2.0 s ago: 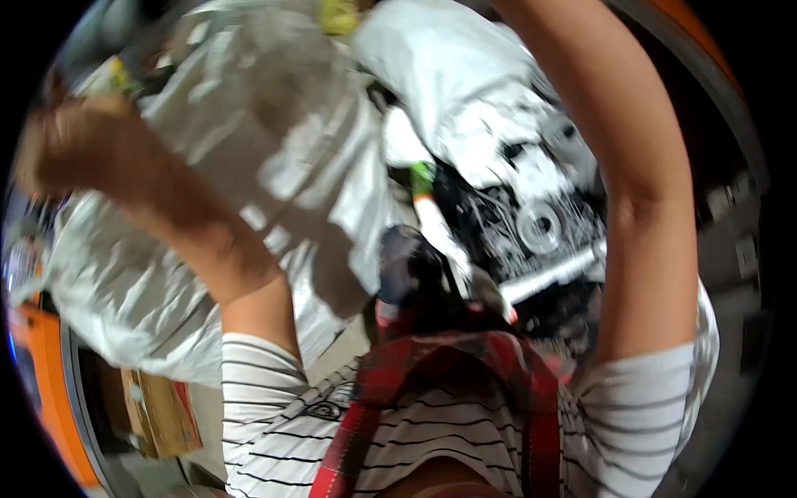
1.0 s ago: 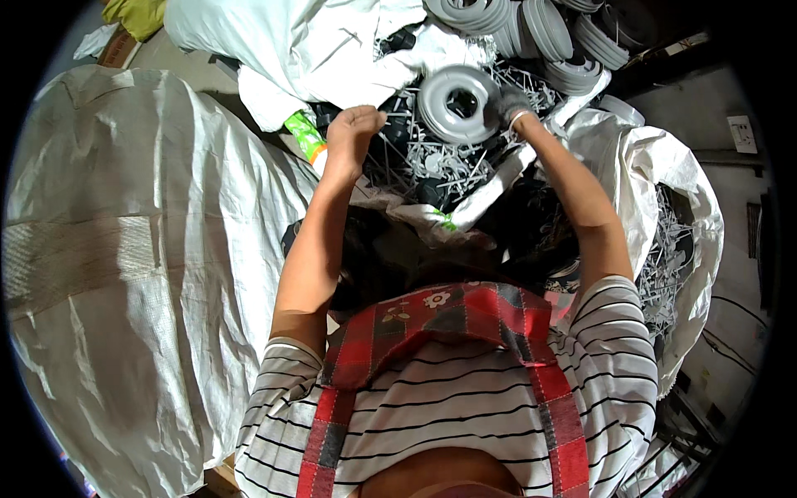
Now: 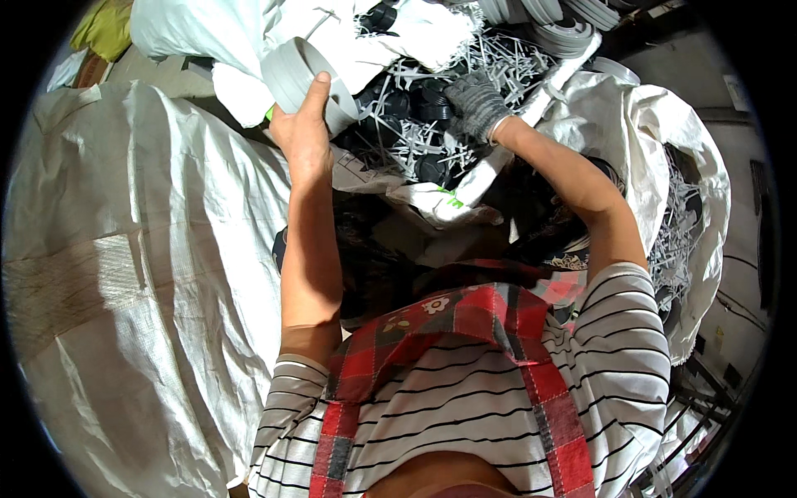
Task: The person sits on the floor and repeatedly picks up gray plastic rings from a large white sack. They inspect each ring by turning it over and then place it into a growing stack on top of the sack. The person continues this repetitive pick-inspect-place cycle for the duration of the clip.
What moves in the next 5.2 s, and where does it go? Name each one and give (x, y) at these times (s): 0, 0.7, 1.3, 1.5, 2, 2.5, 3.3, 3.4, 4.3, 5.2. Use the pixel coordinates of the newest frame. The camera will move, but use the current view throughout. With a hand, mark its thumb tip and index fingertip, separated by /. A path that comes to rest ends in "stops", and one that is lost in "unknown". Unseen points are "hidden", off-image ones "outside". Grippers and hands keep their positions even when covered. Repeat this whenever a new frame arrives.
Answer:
gray plastic ring: (309, 85) (426, 108) (439, 101) (439, 100) (443, 110) (476, 96) (409, 121) (403, 126) (423, 144) (435, 132)
gray plastic ring: hidden hidden hidden hidden hidden hidden hidden hidden (436, 64) (492, 82)
black threaded cap: (431, 100) (429, 91) (431, 93) (428, 94) (439, 111) (424, 110) (404, 108) (396, 118) (420, 128) (429, 127)
left hand: (322, 76)/(308, 74) (410, 99)/(416, 101) (412, 92)/(418, 88) (406, 91)/(416, 88) (415, 101)/(422, 98) (441, 142)/(434, 106) (370, 109)/(343, 85) (373, 111)/(346, 87) (392, 77)/(401, 80) (425, 97)/(429, 102)
right hand: (455, 124)/(448, 93) (436, 115)/(438, 103) (438, 117)/(443, 76) (441, 120)/(437, 79) (444, 130)/(439, 84) (489, 68)/(466, 69) (436, 120)/(441, 100) (435, 123)/(442, 97) (450, 127)/(449, 111) (473, 103)/(472, 90)

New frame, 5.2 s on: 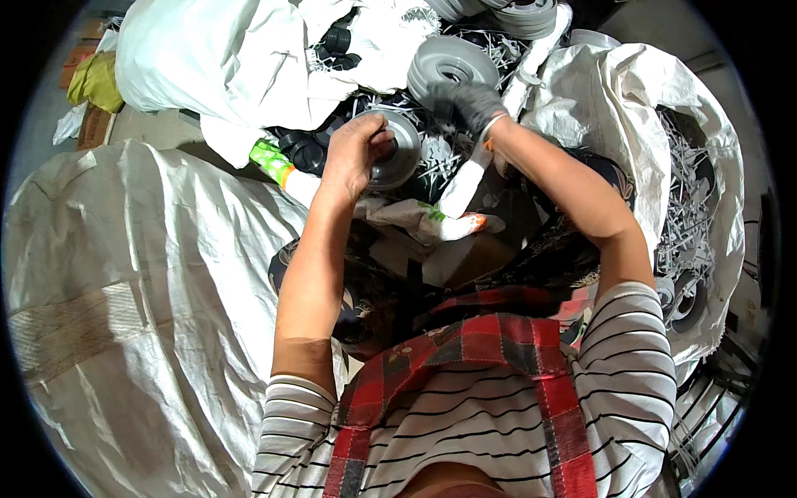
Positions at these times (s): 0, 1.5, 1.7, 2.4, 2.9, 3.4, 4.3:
gray plastic ring: (389, 149) (397, 167) stops
gray plastic ring: (453, 82) (369, 103) (367, 100) (323, 110) (335, 114) (374, 125) (376, 114)
gray plastic ring: (451, 65) (403, 100) (403, 97) (415, 64) stops
black threaded cap: hidden hidden hidden hidden (427, 85) (391, 121) hidden
left hand: (377, 115)/(385, 119) (354, 88)/(372, 102) (360, 87)/(369, 106) (330, 100)/(320, 100) (333, 108)/(332, 105) (350, 118)/(372, 119) (396, 155)/(372, 126)
right hand: (438, 109)/(435, 96) (399, 96)/(412, 113) (404, 97)/(421, 111) (450, 53)/(457, 44) (417, 93)/(425, 68) (394, 137)/(377, 90) (407, 150)/(389, 129)

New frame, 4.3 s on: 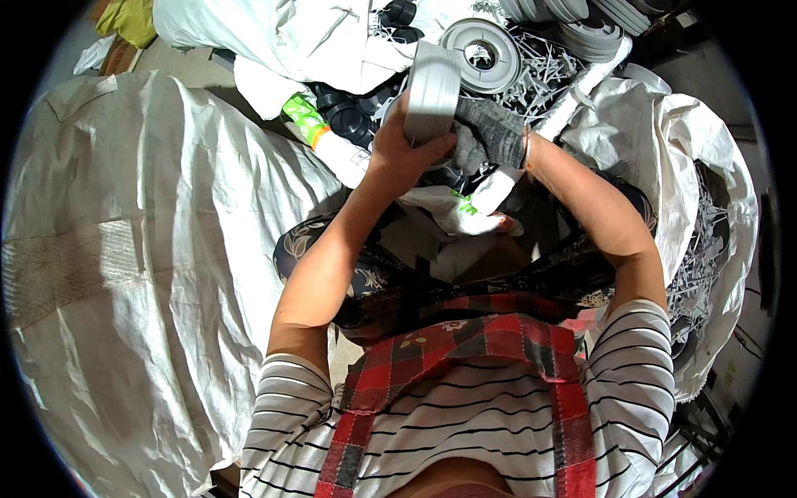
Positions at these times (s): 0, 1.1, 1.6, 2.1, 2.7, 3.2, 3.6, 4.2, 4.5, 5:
gray plastic ring: (432, 93) (423, 160) stops
gray plastic ring: (479, 56) (336, 91) (235, 134) (270, 127) (341, 118) (351, 118) (356, 118) (354, 109) (370, 112) (447, 151)
black threaded cap: hidden hidden hidden hidden (359, 105) (363, 110) (368, 119) (377, 109) (397, 119) (442, 152)
filled white sack: (286, 27) hidden (280, 57) (269, 51) stops
left hand: (450, 140)/(428, 105) (278, 115)/(297, 97) (226, 138)/(233, 135) (261, 124)/(255, 137) (305, 121)/(332, 108) (324, 130)/(343, 128) (325, 137)/(343, 125) (355, 141)/(357, 129) (385, 161)/(370, 133) (415, 207)/(433, 171)
right hand: (454, 137)/(440, 112) (363, 39)/(356, 35) (340, 31)/(340, 11) (392, 68)/(380, 50) (376, 105)/(364, 75) (353, 134)/(354, 89) (361, 137)/(338, 101) (368, 133)/(375, 95) (378, 112)/(374, 99) (456, 45)/(470, 37)

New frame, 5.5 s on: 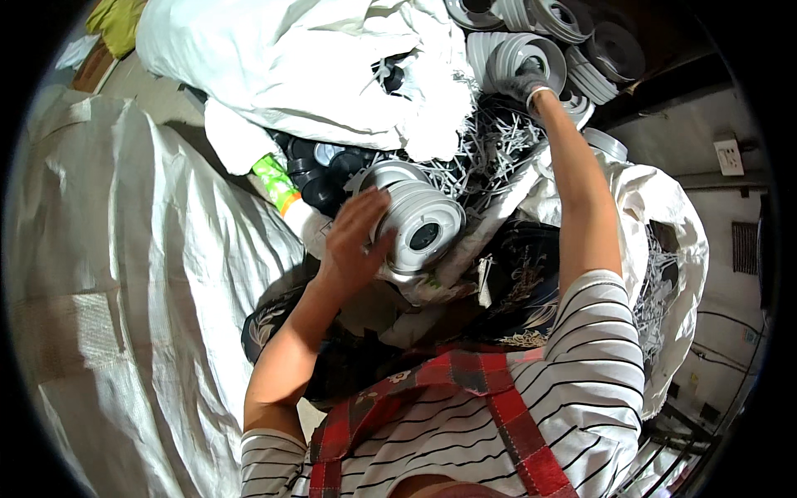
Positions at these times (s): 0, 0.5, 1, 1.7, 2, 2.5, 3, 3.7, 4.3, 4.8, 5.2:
gray plastic ring: (529, 68) (302, 175) (226, 206) (325, 201) (321, 187) (405, 219) (439, 249) stops
gray plastic ring: (491, 62) (491, 62) (491, 62) (491, 62) (491, 62) (491, 62) (496, 84) (240, 204) (240, 211) (331, 211) (350, 178)
black threaded cap: hidden hidden hidden (335, 199) (338, 186) (403, 214) (442, 251) stops
black threaded cap: hidden hidden hidden hidden hidden hidden hidden hidden (299, 150) (344, 199) (365, 166)
left hand: (385, 229)/(385, 199) (277, 183)/(291, 169) (246, 193)/(228, 185) (298, 211)/(311, 199) (332, 224)/(327, 201) (387, 268)/(410, 237) (416, 244)/(415, 205) (247, 199)/(258, 179) (244, 198)/(253, 185) (296, 205)/(316, 192) (368, 209)/(351, 189)
right hand: (496, 82)/(512, 67) (345, 199)/(320, 166) (339, 157)/(335, 152) (340, 226)/(318, 180) (330, 200)/(335, 164) (428, 113)/(436, 105) (461, 97)/(481, 78) (318, 195)/(303, 167) (297, 147)/(299, 137) (346, 210)/(321, 168) (362, 183)/(365, 140)

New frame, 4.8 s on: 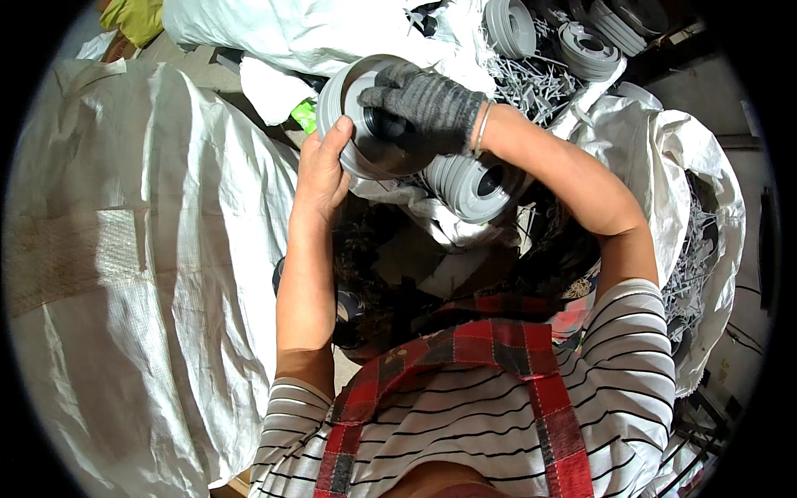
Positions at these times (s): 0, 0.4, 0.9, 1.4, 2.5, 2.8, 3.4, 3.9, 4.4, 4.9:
gray plastic ring: (375, 117) (390, 89) (400, 106) (400, 104) (374, 116) (374, 116) hidden hidden hidden (384, 124)
gray plastic ring: (509, 26) (509, 26) (514, 23) (492, 20) (435, 45) (465, 56) (453, 73) (442, 83) (415, 67) (290, 68)
black threaded cap: (387, 120) (408, 91) (392, 106) hidden hidden hidden hidden hidden hidden (378, 123)
black threaded cap: hidden hidden hidden hidden (475, 9) (464, 55) (452, 84) (439, 95) hidden hidden
left hand: (339, 120)/(359, 115) (412, 123)/(394, 110) (403, 131)/(374, 116) (400, 92)/(394, 90) (440, 62)/(434, 48) (442, 70)/(448, 62) (419, 75)/(432, 76) (417, 90)/(422, 83) (431, 120)/(407, 89) (345, 84)/(297, 72)
right hand: (389, 131)/(363, 90) (405, 103)/(407, 69) (479, 40)/(491, 25) (475, 43)/(478, 34) (470, 32)/(482, 3) (458, 77)/(458, 32) (455, 101)/(442, 66) (444, 108)/(432, 74) (431, 52)/(419, 77) (391, 102)/(408, 94)

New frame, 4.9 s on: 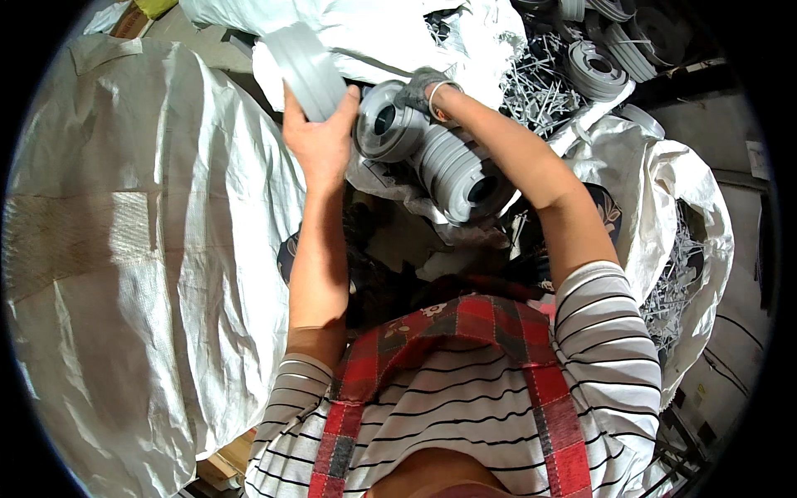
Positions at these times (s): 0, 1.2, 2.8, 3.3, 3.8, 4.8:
gray plastic ring: (453, 169) (461, 144) hidden hidden hidden hidden
gray plastic ring: (478, 189) (479, 145) hidden hidden hidden hidden
gray plastic ring: (390, 121) (419, 131) hidden hidden hidden hidden
gray plastic ring: (306, 72) (508, 148) hidden hidden hidden hidden
filled white sack: (367, 31) (367, 31) (367, 31) (367, 31) (367, 31) outside
gray plastic ring: hidden (626, 48) (626, 48) (626, 48) (615, 52) (622, 109)
left hand: (356, 89)/(312, 71) (404, 126)/(398, 129) unknown
right hand: (399, 102)/(416, 94) (523, 157)/(509, 149) outside (675, 57)/(672, 49) (635, 58)/(629, 72) (637, 126)/(638, 127)

